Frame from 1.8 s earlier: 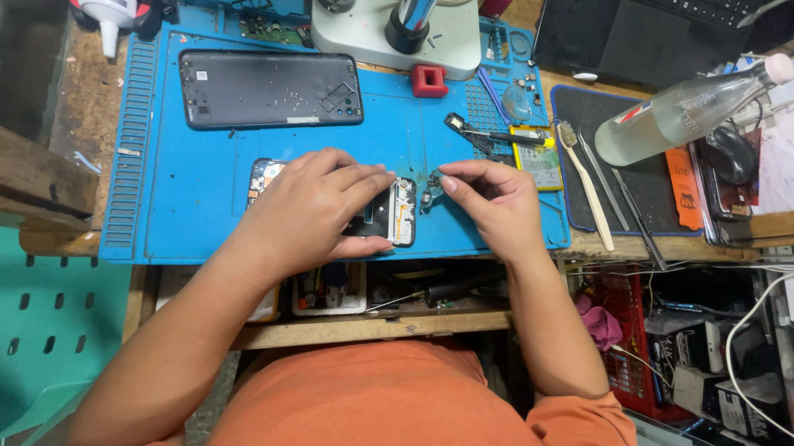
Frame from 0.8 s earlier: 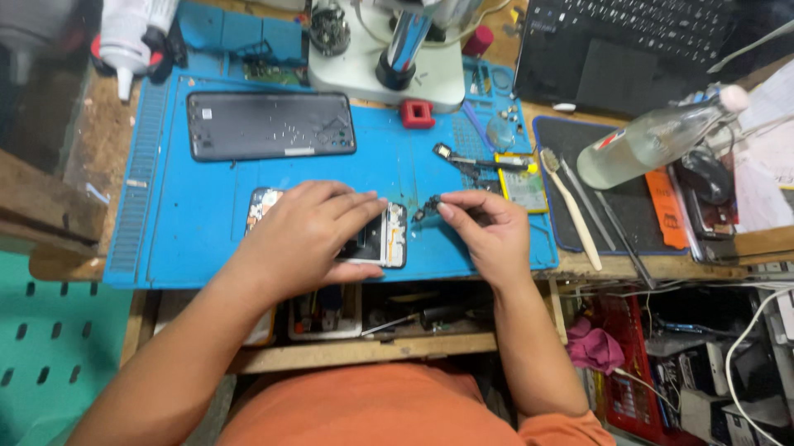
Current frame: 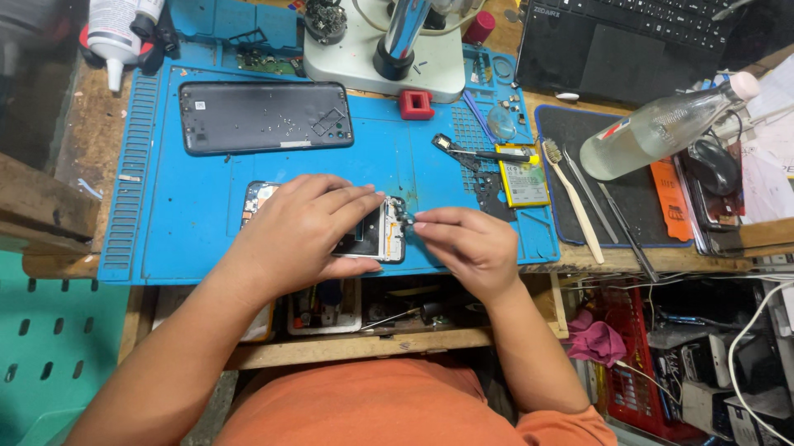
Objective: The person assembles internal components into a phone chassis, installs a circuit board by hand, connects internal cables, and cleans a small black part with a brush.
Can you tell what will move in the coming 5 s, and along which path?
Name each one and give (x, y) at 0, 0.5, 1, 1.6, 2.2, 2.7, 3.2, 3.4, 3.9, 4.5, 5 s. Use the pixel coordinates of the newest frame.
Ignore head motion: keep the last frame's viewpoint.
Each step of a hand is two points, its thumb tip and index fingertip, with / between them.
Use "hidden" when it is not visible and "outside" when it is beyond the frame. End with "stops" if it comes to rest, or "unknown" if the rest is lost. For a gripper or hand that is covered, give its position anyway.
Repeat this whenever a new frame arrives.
small blue circuit board: (404, 218) (397, 217) (400, 221) (397, 221) (398, 219) (398, 219) (422, 212) (435, 198) (435, 207) (406, 217) (400, 219)
left hand: (376, 267)/(376, 195) (375, 267)/(375, 195) (376, 267)/(376, 196) (376, 268)/(376, 196) (373, 270)/(373, 183) (373, 269)/(385, 180) stops
right hand: (422, 240)/(420, 227) (422, 244)/(407, 229) (415, 247)/(411, 230) (415, 247)/(408, 233) (434, 223)/(418, 200) (418, 251)/(412, 196) (422, 227)/(427, 208) (440, 212)/(439, 194) (433, 222)/(439, 170) (414, 220)/(412, 202) (407, 220)/(411, 209)

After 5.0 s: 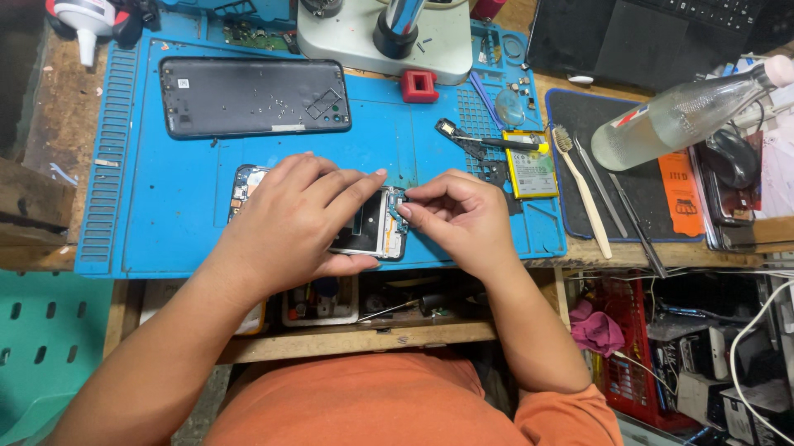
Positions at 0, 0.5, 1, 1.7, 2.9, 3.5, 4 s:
left hand: (372, 264)/(380, 172) (372, 266)/(378, 174) (373, 266)/(377, 173) (372, 265)/(377, 175) (374, 262)/(380, 206) (374, 265)/(384, 216) (374, 262)/(387, 219)
right hand: (406, 211)/(410, 199) (412, 210)/(407, 196) (409, 224)/(402, 193) (394, 231)/(394, 196) (427, 224)/(399, 208) (443, 226)/(416, 205) (448, 222)/(421, 197)

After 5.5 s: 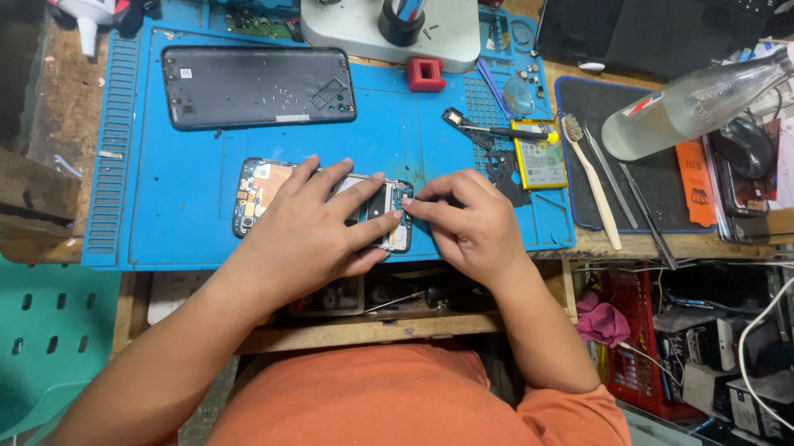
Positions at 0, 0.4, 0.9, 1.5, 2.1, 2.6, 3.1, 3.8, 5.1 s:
right hand: (434, 219)/(408, 204) (437, 213)/(411, 186) (429, 216)/(400, 194) (425, 215)/(397, 191) (428, 219)/(395, 197) (431, 223)/(397, 202) (442, 225)/(418, 209) (431, 226)/(404, 210) (428, 219)/(416, 197)

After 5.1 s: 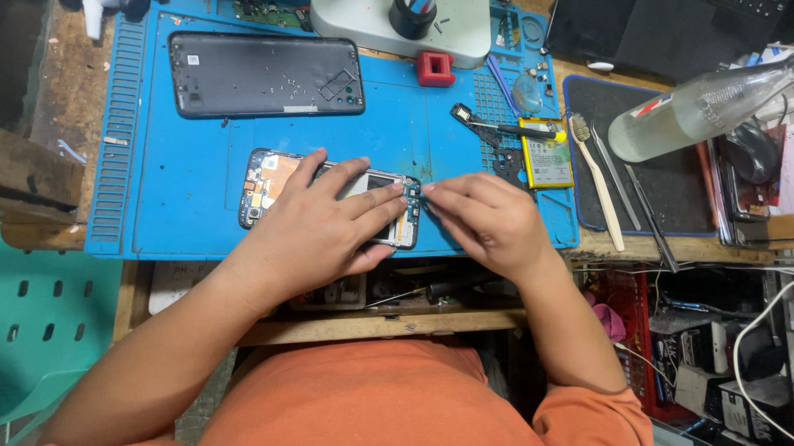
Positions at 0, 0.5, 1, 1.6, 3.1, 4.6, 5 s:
right hand: (435, 212)/(425, 189) (426, 214)/(413, 199) (425, 215)/(413, 199) (436, 220)/(410, 201) (432, 219)/(411, 202) (440, 205)/(429, 182) (427, 204)/(409, 188)

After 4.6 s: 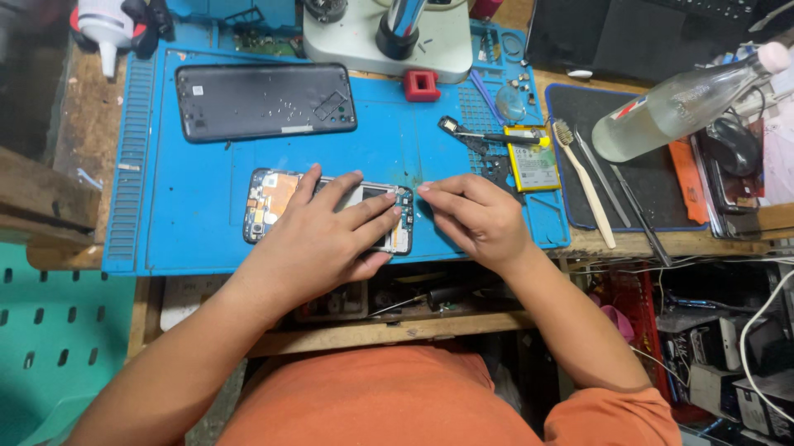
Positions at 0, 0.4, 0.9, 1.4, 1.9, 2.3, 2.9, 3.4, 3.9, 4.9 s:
small black speaker module: (463, 135) (463, 135) (463, 135) (463, 135) (463, 135) (463, 135) (451, 131) (479, 117) (460, 161) (449, 162)
left hand: (385, 257)/(395, 210) (384, 259)/(393, 212) (384, 259)/(391, 212) (384, 259)/(392, 212) (384, 259)/(396, 211) (385, 258)/(394, 213) (387, 258)/(388, 201) (392, 260)/(394, 183) (383, 200)/(405, 143) (395, 229)/(394, 165)
right hand: (434, 210)/(422, 189) (421, 211)/(403, 195) (418, 212)/(400, 203) (450, 210)/(440, 191) (432, 254)/(423, 234) (520, 196)/(518, 183) (445, 145)/(443, 109) (501, 98)/(507, 82) (485, 144)/(485, 132) (476, 162)/(483, 153)

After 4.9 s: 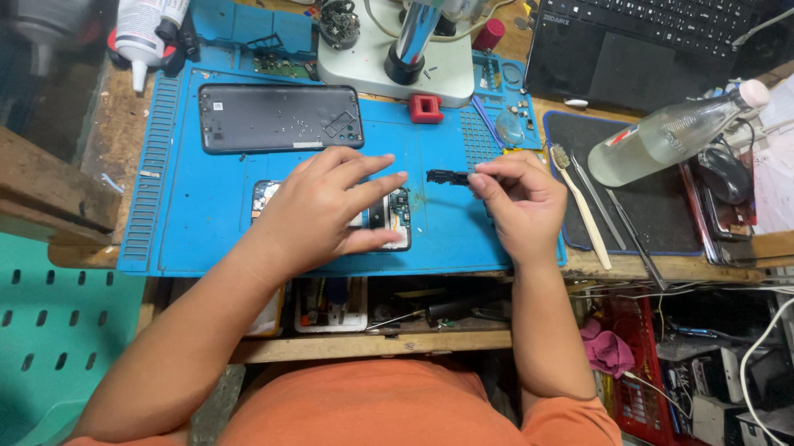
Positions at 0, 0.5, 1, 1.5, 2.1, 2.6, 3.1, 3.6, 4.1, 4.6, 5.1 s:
small black speaker module: (450, 178) (411, 209) (421, 214) (422, 217) (422, 220) (422, 222) (414, 227) (444, 247) (439, 249) stops
cream toothbrush: (582, 204) (582, 204) (582, 204) (582, 204) (582, 204) (582, 204) (582, 204) (582, 204) (582, 204) (611, 181) hidden
left hand: (397, 239)/(398, 179) (402, 228)/(402, 187) (406, 233)/(398, 196) (409, 235)/(398, 199) (410, 234)/(403, 203) (408, 236)/(400, 204) (408, 241)/(402, 211) (427, 263)/(435, 237) (422, 263)/(428, 237) stops
right hand: (475, 178)/(482, 170) (440, 202)/(433, 194) (479, 193)/(447, 194) (439, 225)/(442, 206) (450, 225)/(444, 205) (451, 227)/(444, 211) (435, 231)/(442, 223) (527, 169)/(522, 170) (603, 149)/(605, 144) (571, 162)/(573, 148) (549, 169)/(537, 150)

